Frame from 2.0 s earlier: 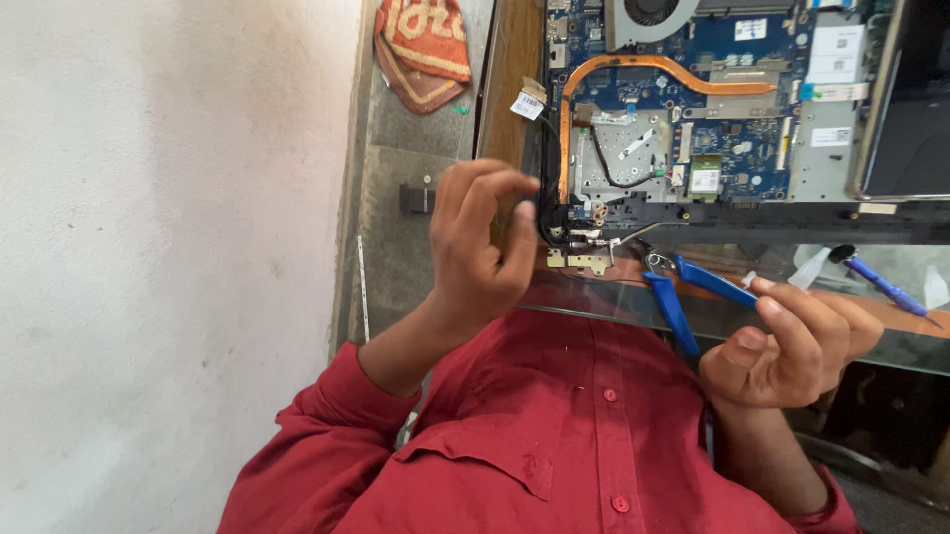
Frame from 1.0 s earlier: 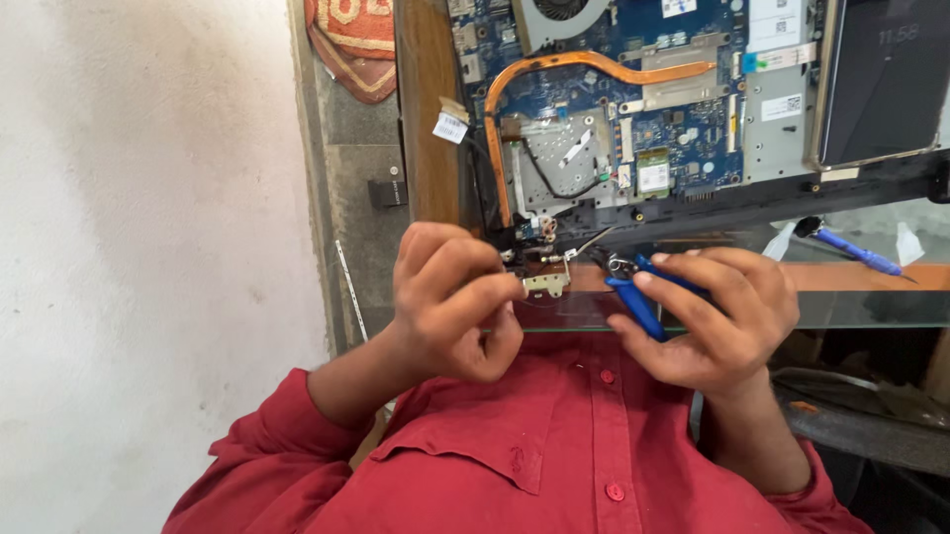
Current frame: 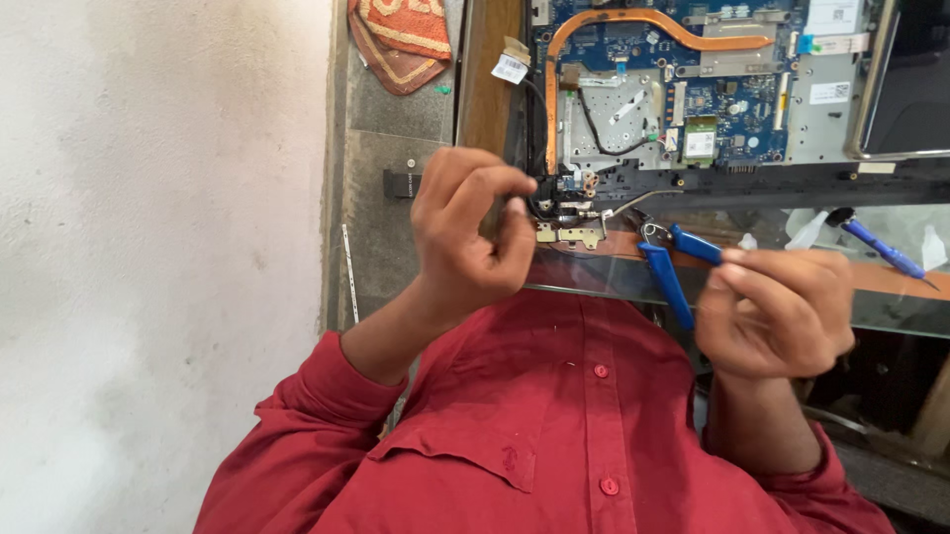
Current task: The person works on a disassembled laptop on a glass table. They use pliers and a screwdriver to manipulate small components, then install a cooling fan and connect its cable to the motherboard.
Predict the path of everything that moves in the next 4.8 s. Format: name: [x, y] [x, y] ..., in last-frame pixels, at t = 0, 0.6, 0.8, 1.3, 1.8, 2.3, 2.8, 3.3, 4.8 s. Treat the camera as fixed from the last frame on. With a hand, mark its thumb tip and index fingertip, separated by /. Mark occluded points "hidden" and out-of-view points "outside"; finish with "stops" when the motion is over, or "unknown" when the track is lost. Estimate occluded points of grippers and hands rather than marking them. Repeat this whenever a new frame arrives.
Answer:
blue precision screwdriver: [883, 248] [883, 248] [883, 248] [883, 248] [883, 248] [883, 248] [883, 248] [883, 248] [643, 170]
left hand: [507, 206]/[518, 192] [559, 184]/[570, 116] [588, 203]/[595, 148] [651, 243]/[630, 166] [671, 280]/[644, 199] [600, 251]/[567, 250] [584, 266]/[554, 271] [614, 288]/[574, 287] [529, 191]/[548, 160]
right hand: [723, 263]/[733, 264] [740, 248]/[743, 251] [737, 253]/[744, 255] [756, 279]/[766, 277] [799, 321]/[813, 330] [787, 331]/[799, 341] [779, 345]/[790, 355] [878, 368]/[918, 393] [610, 224]/[690, 192]

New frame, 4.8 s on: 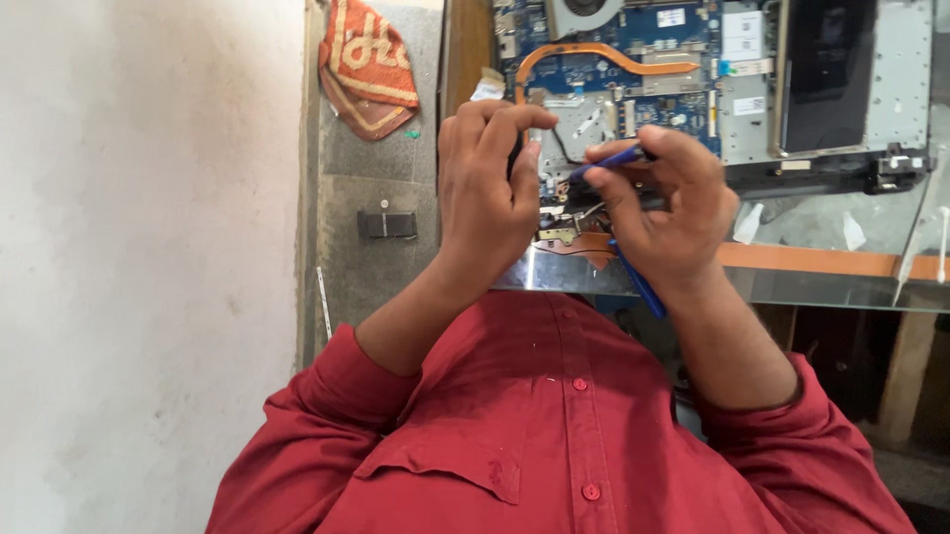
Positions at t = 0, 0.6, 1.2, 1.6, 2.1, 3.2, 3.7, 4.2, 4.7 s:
blue precision screwdriver: [612, 160] [582, 170] [617, 167] [603, 157] [588, 193] [714, 195] [768, 239] [903, 268] [860, 254]
left hand: [530, 147]/[543, 119] [559, 176]/[570, 155] [546, 179]/[559, 159] [534, 181]/[559, 151] unknown
right hand: [593, 169]/[647, 127] [583, 189]/[621, 143] [601, 191]/[653, 139] [587, 177]/[637, 124] [576, 205]/[615, 184] [685, 201]/[791, 179] [707, 233]/[850, 243] [868, 277]/[904, 246] [810, 275]/[834, 254]

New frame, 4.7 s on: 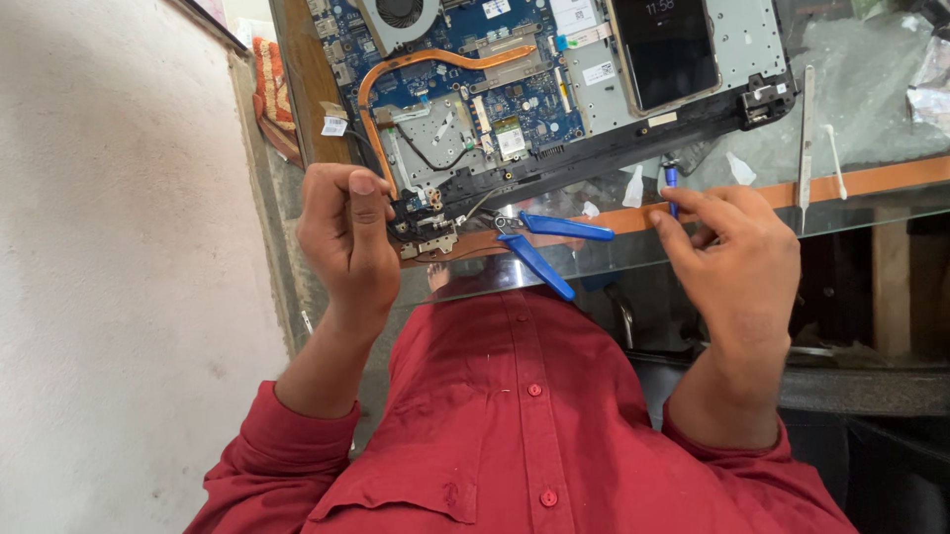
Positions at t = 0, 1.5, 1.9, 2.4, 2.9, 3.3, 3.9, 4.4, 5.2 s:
blue precision screwdriver: [671, 185] [683, 207] stops
white plastic nozzle: [739, 169] [744, 187] [725, 212] [662, 254] [638, 258] [687, 194] [831, 95] stops
small white plastic cap: [589, 209] hidden hidden [693, 240] [681, 256] hidden hidden hidden hidden
left hand: [360, 179]/[377, 194] [686, 208]/[672, 206] [689, 199]/[693, 184] [730, 245]/[725, 192] [706, 263]/[748, 242] [653, 238]/[654, 177] [572, 236]/[562, 207] [333, 450]/[272, 265] [290, 167]/[203, 78]
right hand: [656, 215]/[671, 189] [783, 185]/[805, 186] [770, 210]/[795, 199] [734, 264]/[755, 248] [707, 279]/[727, 262] [774, 211]/[795, 192] [913, 127]/[937, 106] [594, 482]/[545, 371] [420, 206]/[445, 151]

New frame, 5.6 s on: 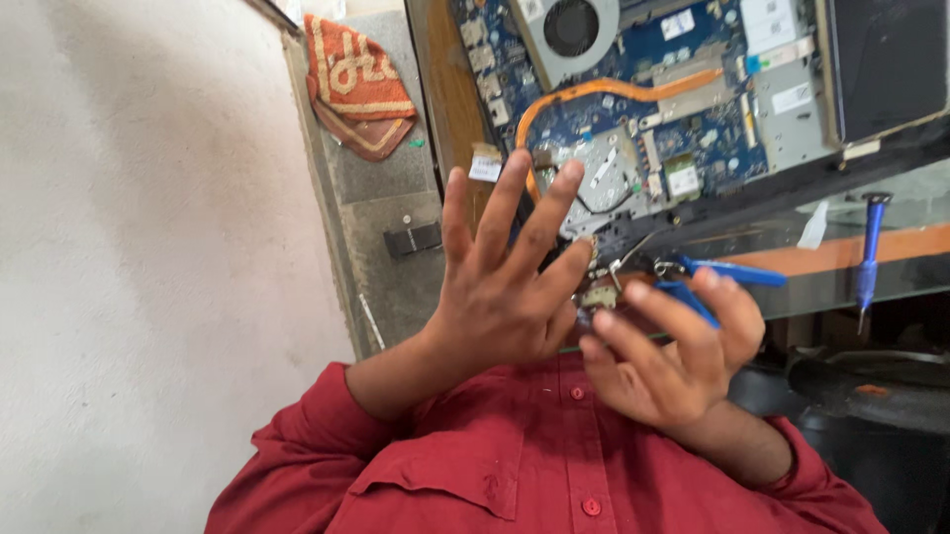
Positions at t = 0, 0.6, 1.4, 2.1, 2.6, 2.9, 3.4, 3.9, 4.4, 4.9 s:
left hand: [577, 276]/[575, 239] [614, 252]/[612, 206] [615, 255]/[622, 213] [632, 248]/[584, 161] [670, 268]/[625, 169] [688, 280]/[639, 170] [699, 285]/[642, 165] [696, 290]/[633, 169] [687, 318]/[632, 199] [633, 414]/[615, 333]
right hand: [586, 327]/[602, 305] [605, 322]/[611, 301] [630, 348]/[633, 336] [647, 374]/[649, 365] [646, 377]/[673, 362] [644, 368]/[680, 358] [653, 372]/[688, 373] [678, 399]/[831, 436] [684, 424]/[780, 441] [628, 425]/[705, 448]

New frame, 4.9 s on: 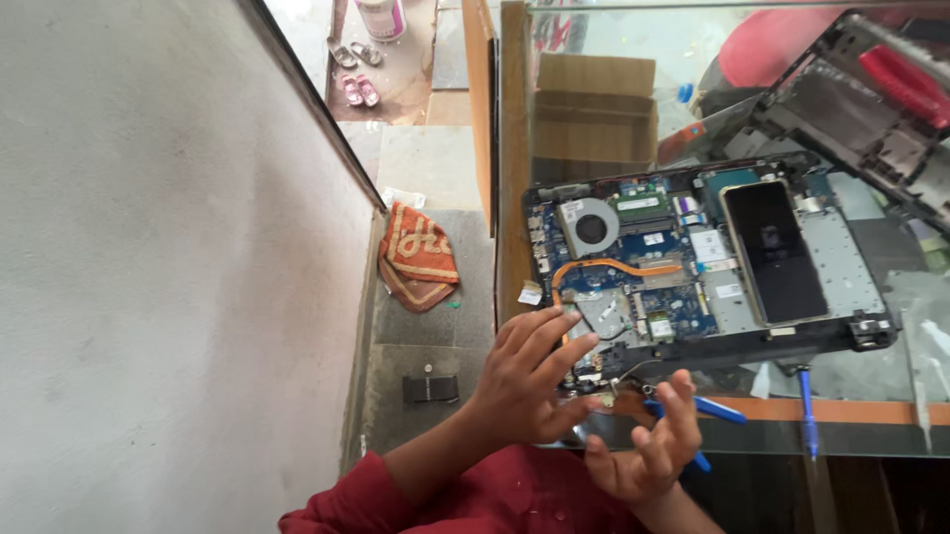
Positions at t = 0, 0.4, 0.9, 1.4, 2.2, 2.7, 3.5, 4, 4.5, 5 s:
left hand: [597, 403]/[587, 340] [573, 438]/[572, 344] [628, 440]/[610, 339] [673, 417]/[647, 333] [682, 396]/[654, 405] [644, 357]/[639, 349] [580, 376]/[591, 362] [580, 390]/[582, 361] [598, 376]/[599, 342] [605, 385]/[610, 344]
right hand: [597, 440]/[644, 429] [563, 450]/[600, 439] [587, 460]/[620, 448] [642, 474]/[641, 475] [670, 495]/[680, 495] [644, 491]/[656, 474] [613, 473]/[619, 465] [607, 450]/[602, 453] [599, 443]/[599, 446] [617, 461]/[602, 455]

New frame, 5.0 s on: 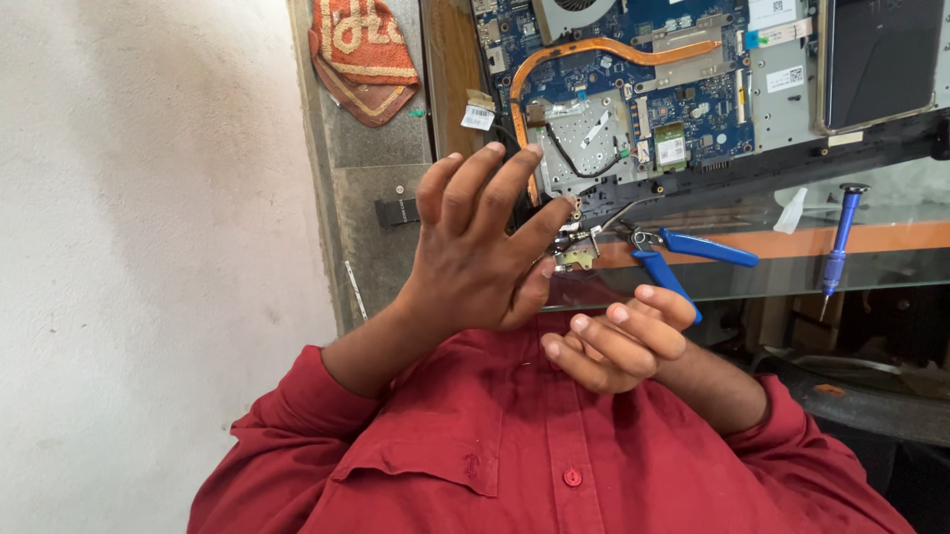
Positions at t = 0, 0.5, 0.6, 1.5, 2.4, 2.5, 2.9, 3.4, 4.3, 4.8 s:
left hand: [552, 257]/[562, 196] [573, 269]/[576, 211] [575, 265]/[576, 207] [574, 280]/[576, 222] [526, 277]/[500, 275] [518, 258]/[497, 260] [539, 287]/[502, 275] outside/[692, 478] outside [637, 521]/[702, 409]
right hand: [565, 347]/[545, 343] [574, 361]/[555, 355] [569, 358]/[555, 354] [557, 374]/[560, 363] [553, 368]/[562, 364] [560, 384]/[575, 381] [552, 367]/[562, 368] outside/[623, 514] outside/[631, 530] [677, 354]/[720, 312]

